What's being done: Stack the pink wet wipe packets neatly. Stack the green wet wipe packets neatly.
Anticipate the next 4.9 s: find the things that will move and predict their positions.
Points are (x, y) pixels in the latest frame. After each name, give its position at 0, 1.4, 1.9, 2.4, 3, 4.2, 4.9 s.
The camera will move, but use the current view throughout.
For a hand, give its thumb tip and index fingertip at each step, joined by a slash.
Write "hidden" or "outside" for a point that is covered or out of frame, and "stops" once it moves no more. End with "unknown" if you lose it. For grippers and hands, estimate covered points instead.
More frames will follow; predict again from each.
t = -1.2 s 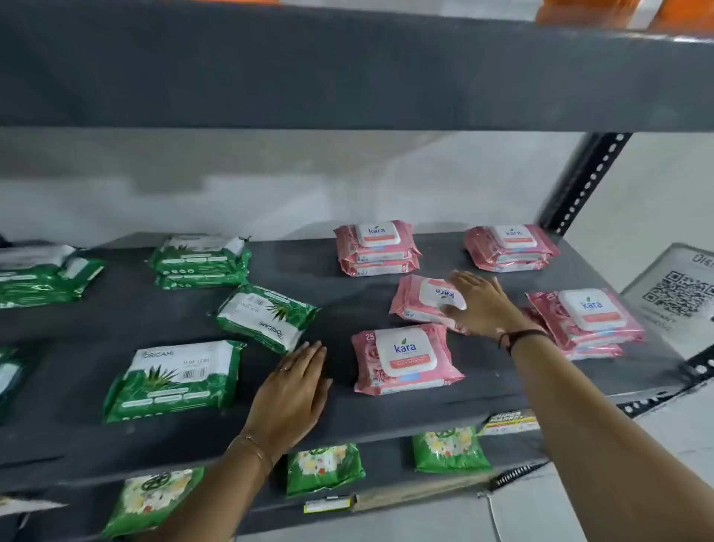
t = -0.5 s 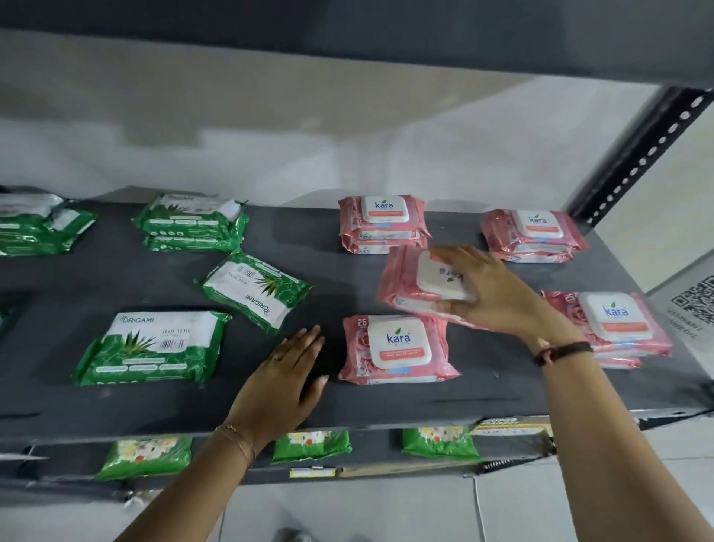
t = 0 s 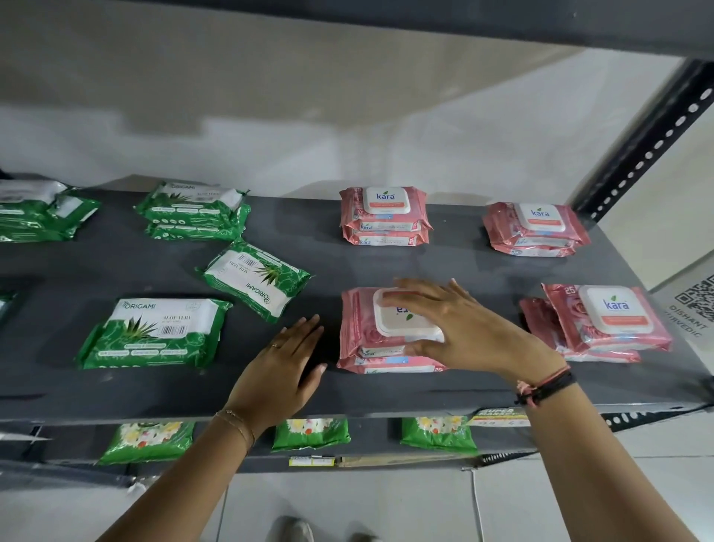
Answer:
green Origami wet wipe packet: (255, 279) (255, 279) (255, 279) (245, 275) (138, 293) (125, 323) (114, 317)
left hand: (323, 364)/(318, 332) (323, 363)/(318, 331) (304, 358)/(294, 330) (96, 364)/(73, 337) (105, 365)/(96, 338) (104, 366)/(101, 339) (95, 359)/(91, 361)
right hand: (400, 346)/(376, 292) (400, 357)/(389, 281) (355, 323)/(353, 259) (232, 298)/(254, 249) (141, 327)/(137, 270) (163, 331)/(121, 289) (119, 350)/(124, 275)

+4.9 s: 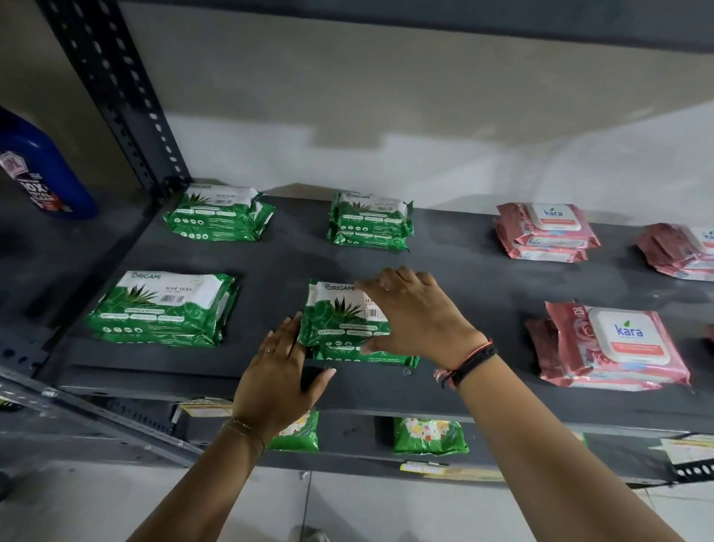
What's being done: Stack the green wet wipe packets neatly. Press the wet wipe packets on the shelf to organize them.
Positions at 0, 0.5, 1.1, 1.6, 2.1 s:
green Origami wet wipe packet: (351, 314) (352, 319) (367, 321) stops
left hand: (332, 352)/(299, 352) (333, 358)/(302, 348) (351, 303)/(319, 261) (397, 299)/(361, 283) (409, 297)/(370, 267)
right hand: (357, 345)/(353, 276) (372, 352)/(351, 278) (513, 303)/(520, 248) (592, 310)/(578, 287) (584, 310)/(580, 281)

